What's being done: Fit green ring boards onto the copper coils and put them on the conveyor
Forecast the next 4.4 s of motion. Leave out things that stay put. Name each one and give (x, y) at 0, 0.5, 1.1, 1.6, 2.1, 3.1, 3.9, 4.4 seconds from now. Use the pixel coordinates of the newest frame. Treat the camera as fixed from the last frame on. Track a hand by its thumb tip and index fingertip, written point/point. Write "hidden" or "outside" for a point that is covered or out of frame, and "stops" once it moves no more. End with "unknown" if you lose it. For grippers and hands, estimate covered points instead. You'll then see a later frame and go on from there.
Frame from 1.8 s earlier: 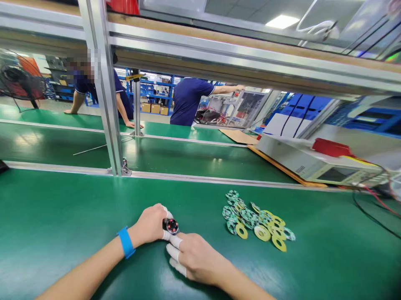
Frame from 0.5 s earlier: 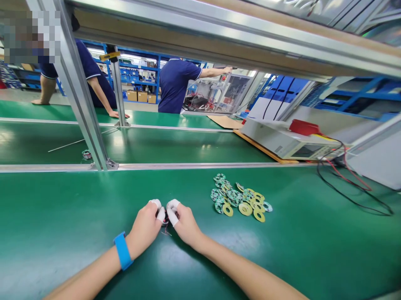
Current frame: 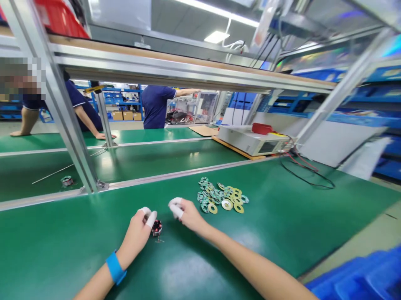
green ring board: (212, 208) (214, 208) (161, 210) (157, 213) (169, 211) (158, 224) stops
left hand: (156, 212)/(152, 222) (150, 203)/(151, 212) (156, 205)/(153, 219) (157, 207)/(150, 220) (165, 242)/(156, 228) (164, 230)/(154, 229) stops
right hand: (173, 205)/(170, 209) (214, 211)/(210, 200) (160, 220)/(157, 206) (157, 220)/(153, 207) (167, 217)/(166, 212) (159, 228)/(156, 220) (158, 229)/(152, 223) (159, 231)/(154, 225)

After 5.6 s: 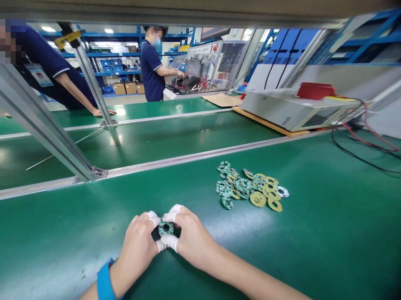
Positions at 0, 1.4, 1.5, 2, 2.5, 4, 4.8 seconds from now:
copper coil: (164, 231) (169, 230) (170, 230) (170, 228) (170, 227) (142, 167) hidden
green ring board: (166, 228) (169, 227) (169, 227) (170, 225) (170, 225) (143, 164) hidden
left hand: (160, 233)/(159, 232) (166, 234)/(164, 231) (166, 235)/(165, 231) (160, 240)/(168, 236) (168, 243)/(173, 243) (156, 172)/(155, 169) unknown
right hand: (165, 238)/(161, 231) (168, 234)/(161, 222) stops

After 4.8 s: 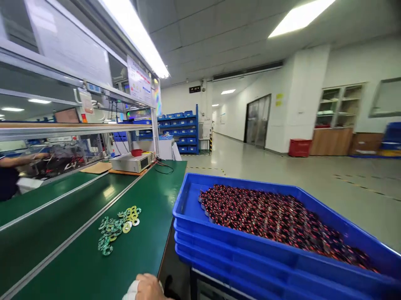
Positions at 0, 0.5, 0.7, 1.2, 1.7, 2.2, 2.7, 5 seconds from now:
bunch of copper coils: hidden hidden hidden hidden (209, 196) (207, 193) (202, 188) (156, 189)
right hand: (115, 298)/(126, 299) (138, 297)/outside (179, 287)/(177, 295) (214, 183)/(213, 181) (212, 187)/(210, 185) (220, 197)/(205, 184) (214, 199)/(197, 181) (162, 193)/(149, 181)

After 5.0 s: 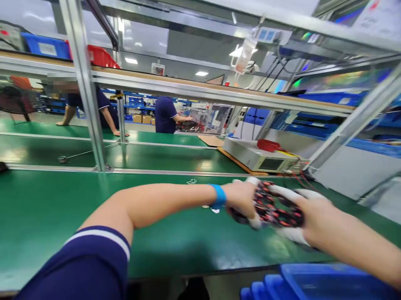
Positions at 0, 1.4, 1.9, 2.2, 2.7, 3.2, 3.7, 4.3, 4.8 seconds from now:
bunch of copper coils: (271, 207) (141, 208) stops
copper coil: hidden hidden hidden hidden hidden hidden (135, 202) (143, 185) (143, 183)
left hand: (259, 233)/(257, 194) (123, 204)/(125, 197) (133, 196)/(131, 196) (132, 195)/(130, 197) (125, 199)/(124, 194) (124, 200)/(125, 195) (129, 212)/(139, 198) (139, 193)/(147, 181) (144, 194)/(148, 175)

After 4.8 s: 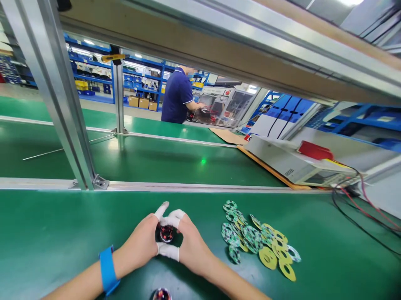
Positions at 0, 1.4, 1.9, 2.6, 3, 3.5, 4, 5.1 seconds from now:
copper coil: (167, 233) (162, 234) (161, 235) (160, 229) (162, 236) (165, 239) (165, 239) (165, 235)
green ring board: (230, 206) (230, 206) (230, 206) (230, 206) (219, 203) (205, 199) (172, 221) (174, 226)
left hand: (165, 244)/(167, 202) (161, 243)/(162, 233) (164, 249)/(161, 232) (163, 236)/(159, 228) (163, 248)/(166, 230) (157, 225)/(165, 218) (167, 220)/(164, 233) (170, 252)/(160, 236)
right hand: (158, 249)/(158, 228) (166, 265)/(173, 271) (170, 235)/(176, 245) (172, 245)/(171, 251) (209, 204)/(208, 209) (205, 199)/(201, 198) (170, 230)/(168, 214) (176, 239)/(168, 225)

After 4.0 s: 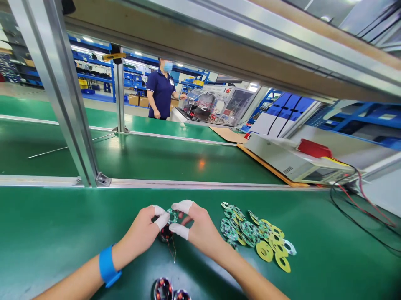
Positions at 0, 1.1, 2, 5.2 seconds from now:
copper coil: (166, 233) (164, 229) (162, 229) (105, 171)
green ring board: (173, 216) (168, 217) (161, 223) (105, 168)
copper coil: (163, 289) (163, 289) (163, 289) (176, 234)
left hand: (168, 215)/(165, 227) (171, 246)/(161, 231) (170, 237)/(159, 232) (180, 257)/(181, 208)
right hand: (171, 225)/(169, 210) (177, 233)/(169, 220) (170, 234)/(166, 222) (179, 238)/(176, 220)

